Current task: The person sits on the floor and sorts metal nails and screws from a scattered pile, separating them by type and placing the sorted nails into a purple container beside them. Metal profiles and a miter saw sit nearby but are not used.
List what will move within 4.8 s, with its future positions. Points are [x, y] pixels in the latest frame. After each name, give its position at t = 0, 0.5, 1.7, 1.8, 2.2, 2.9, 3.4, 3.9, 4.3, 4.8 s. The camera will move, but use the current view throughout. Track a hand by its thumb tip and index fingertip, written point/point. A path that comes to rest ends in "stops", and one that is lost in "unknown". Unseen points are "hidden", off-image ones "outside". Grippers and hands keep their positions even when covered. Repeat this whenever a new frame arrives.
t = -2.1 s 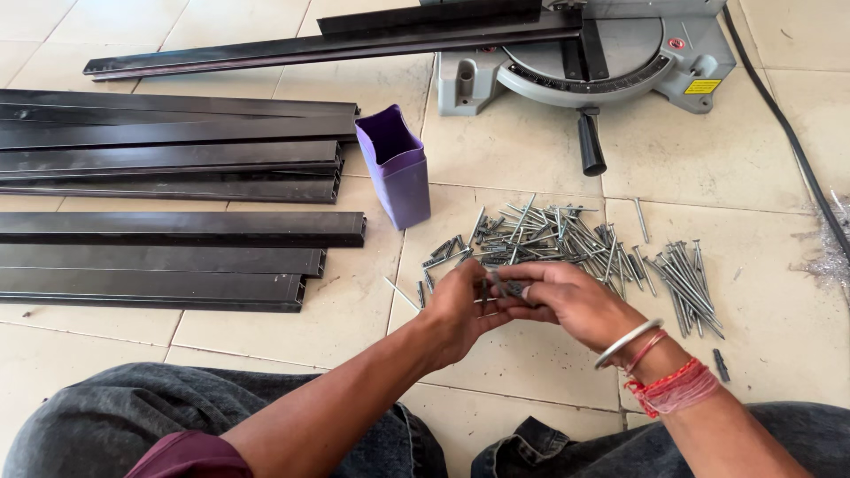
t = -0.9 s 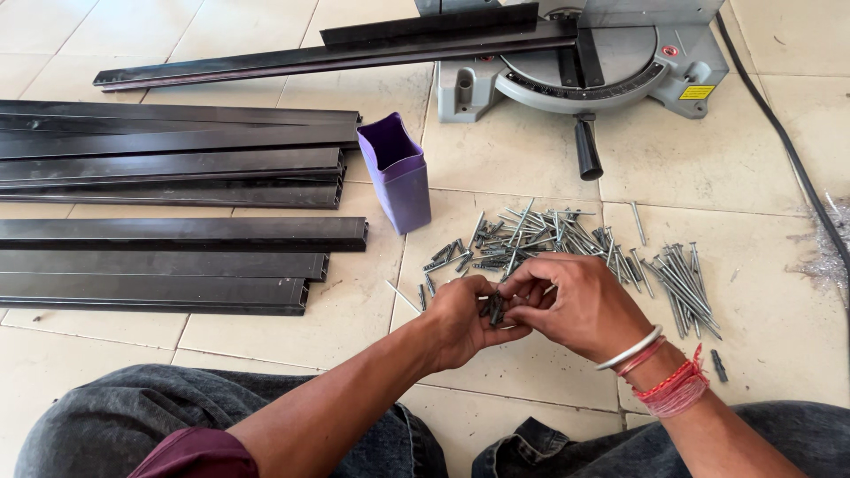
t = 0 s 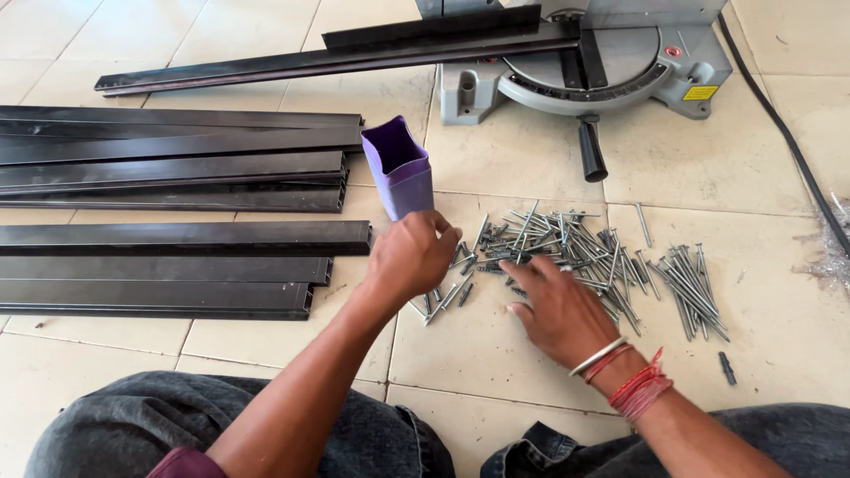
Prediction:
handful of grey wall plugs: hidden hidden [475, 291] [473, 289] [468, 280] [457, 262] [454, 255] [462, 253] [466, 249] [466, 247]
left hand: [455, 229]/[443, 236] [464, 275]/[472, 268] [478, 251]/[494, 280] [475, 247]/[491, 275] [464, 242]/[488, 266] [457, 230]/[460, 248] [456, 221]/[457, 239] [466, 219]/[466, 238] stops
right hand: [514, 308]/[505, 261] [517, 318]/[499, 279] [519, 288]/[516, 279] [522, 288]/[520, 279] [509, 296]/[519, 291] [553, 284]/[537, 271] [536, 293]/[528, 269] [547, 302]/[544, 290] [556, 298]/[537, 298] [558, 296]/[562, 294]

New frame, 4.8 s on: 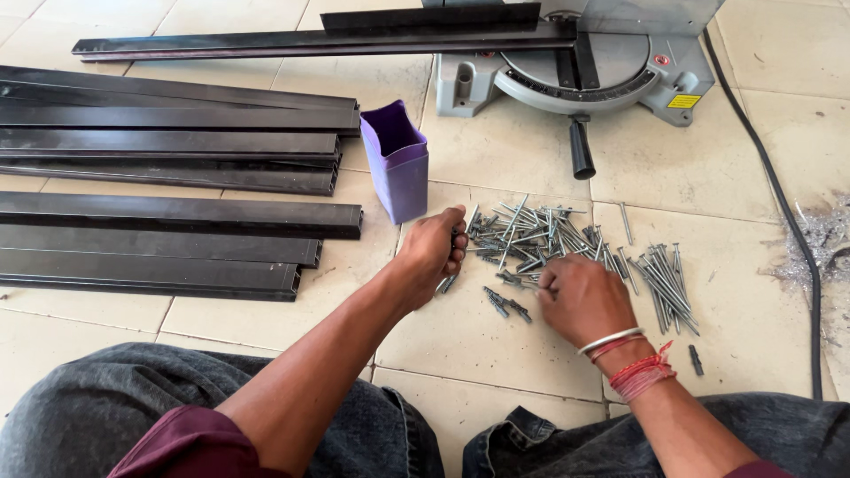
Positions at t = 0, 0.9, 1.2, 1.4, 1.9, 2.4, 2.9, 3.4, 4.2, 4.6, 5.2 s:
small bunch of grey wall plugs: [506, 304] [506, 304] [508, 297] [507, 297] [506, 293] [501, 291] [491, 293] [493, 302] [489, 289] [475, 286] [477, 292]
right hand: [541, 293]/[546, 291] [530, 307]/[531, 300] [520, 308]/[525, 296] [524, 306]/[530, 297] [519, 301]/[523, 288] [498, 314]/[502, 277] [493, 309]/[494, 284] [505, 314]/[504, 293] [490, 303]/[490, 274] [449, 302]/[488, 268] [476, 300]/[483, 281]

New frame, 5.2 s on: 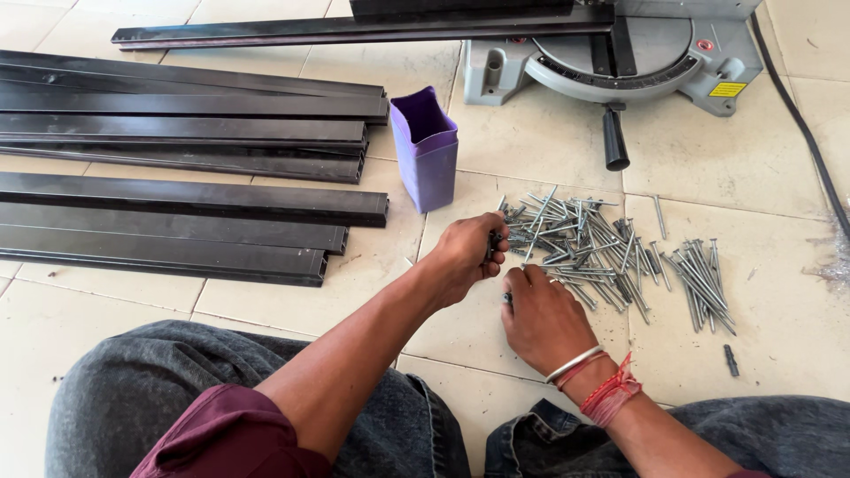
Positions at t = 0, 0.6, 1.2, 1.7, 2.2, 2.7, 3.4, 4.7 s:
handful of grey wall plugs: [493, 243] [488, 263] [511, 294] [480, 211] [398, 86] hidden hidden hidden
left hand: [499, 218]/[503, 237] [498, 243]/[504, 255] [510, 270]/[536, 279] [483, 180]/[493, 190] [374, 46]/[393, 59] [397, 55]/[408, 66] [438, 66]/[433, 75] [454, 235]/[460, 233]
right hand: [506, 306]/[513, 286] [517, 313]/[520, 296] [504, 304]/[507, 276] [557, 243]/[562, 232] [524, 257]/[535, 244] [518, 279]/[522, 266] [552, 256]/[558, 246] [523, 277]/[509, 250]

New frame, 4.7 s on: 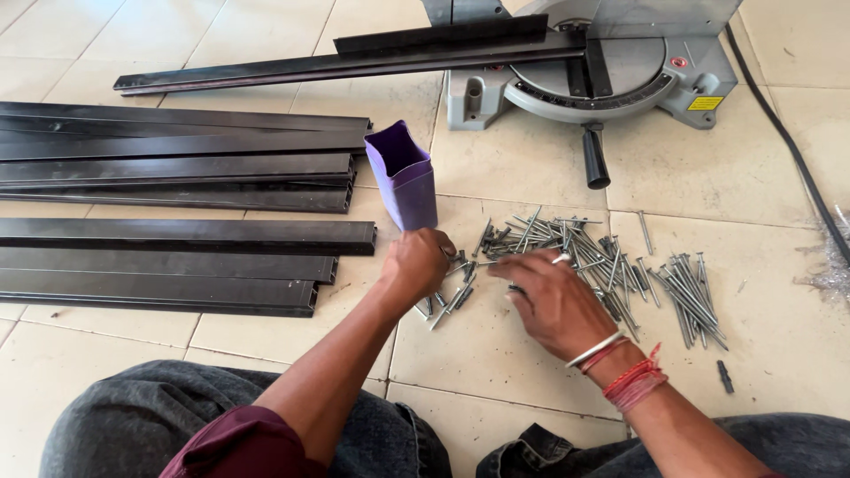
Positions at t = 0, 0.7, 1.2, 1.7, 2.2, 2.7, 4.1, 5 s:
handful of grey wall plugs: hidden hidden hidden [447, 273] [458, 274] [469, 275] [497, 284] [445, 245]
grey wall plug: hidden hidden [499, 295] [496, 288] [496, 281] [512, 273] hidden hidden
left hand: [444, 256]/[451, 253] [432, 265]/[435, 257] [430, 260]/[433, 256] [455, 252]/[461, 272] [433, 297]/[440, 288] [472, 250]/[481, 267] [491, 258]/[516, 266] [451, 223]/[452, 232]
right hand: [511, 297]/[496, 271] [493, 315]/[471, 304] [501, 299]/[494, 296] [505, 282]/[487, 274] [499, 285]/[483, 279] [538, 238]/[502, 260] [517, 278]/[508, 263] [524, 275]/[515, 254]

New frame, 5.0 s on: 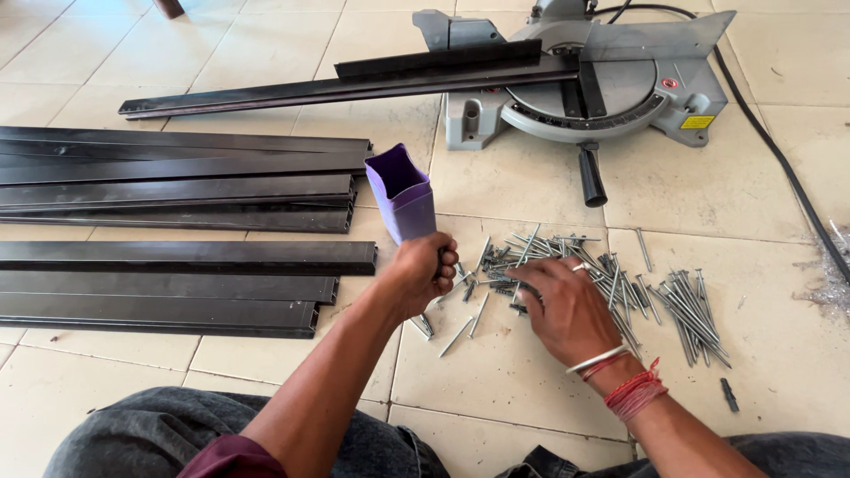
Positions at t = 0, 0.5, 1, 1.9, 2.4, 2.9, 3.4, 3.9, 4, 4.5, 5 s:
handful of grey wall plugs: [442, 264] hidden hidden hidden hidden hidden hidden hidden hidden [472, 287] [486, 306]
small bunch of grey wall plugs: hidden [505, 283] [525, 298] [521, 315] [516, 310] [551, 277] [537, 299] [525, 304] [544, 309] [534, 327] [532, 310]
left hand: [448, 242]/[450, 251] [453, 249]/[458, 257] [472, 265]/[485, 275] [490, 293]/[496, 301] [488, 286]/[493, 297] [488, 277]/[491, 289] [488, 282]/[489, 295] [485, 283]/[486, 295] [488, 282]/[485, 295] [489, 251]/[494, 289] [490, 258]/[509, 297]
right hand: [522, 293]/[512, 272] [513, 299]/[509, 276] [544, 296]/[541, 289] [526, 321]/[527, 303] [522, 314]/[527, 294] [562, 267]/[545, 270] [556, 272]/[527, 291] [545, 280]/[509, 295] [540, 276]/[515, 300] [520, 345]/[522, 334] [521, 330]/[524, 313]

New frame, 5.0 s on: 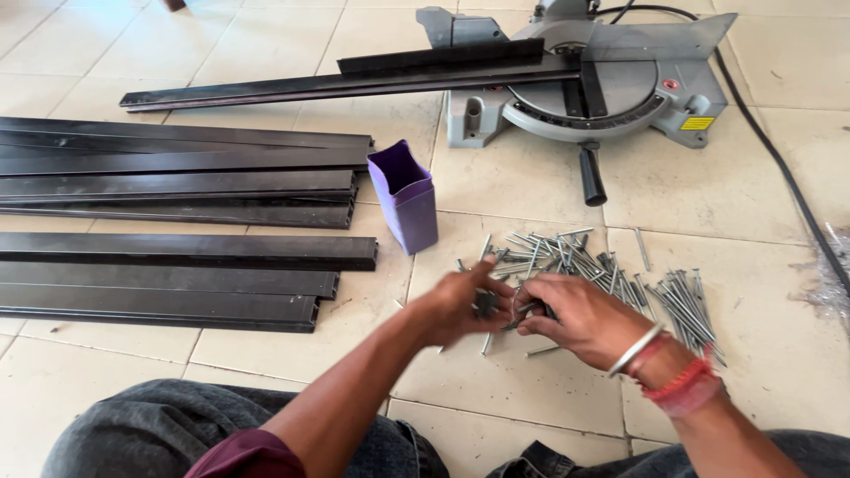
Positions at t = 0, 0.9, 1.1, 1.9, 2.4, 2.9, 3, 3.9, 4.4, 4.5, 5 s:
handful of grey wall plugs: [486, 304] [480, 233] [393, 138] hidden hidden hidden hidden hidden hidden hidden hidden
left hand: [490, 257]/[508, 295] [473, 187]/[487, 203] [353, 97]/[385, 110] [351, 112]/[385, 117] [398, 74]/[397, 74] [423, 304]/[439, 305] [428, 308]/[436, 311] [453, 264]/[457, 257] [447, 270]/[435, 266] [451, 260]/[437, 258] [468, 243]/[476, 270]
right hand: [520, 328]/[523, 312] [571, 232]/[570, 215] [559, 244]/[560, 227] [529, 269]/[527, 253] [563, 248]/[561, 242] [569, 276]/[555, 267] [544, 283]/[531, 278] [499, 273]/[489, 262] [500, 262]/[504, 253] [509, 243]/[506, 246] [519, 234]/[511, 253]

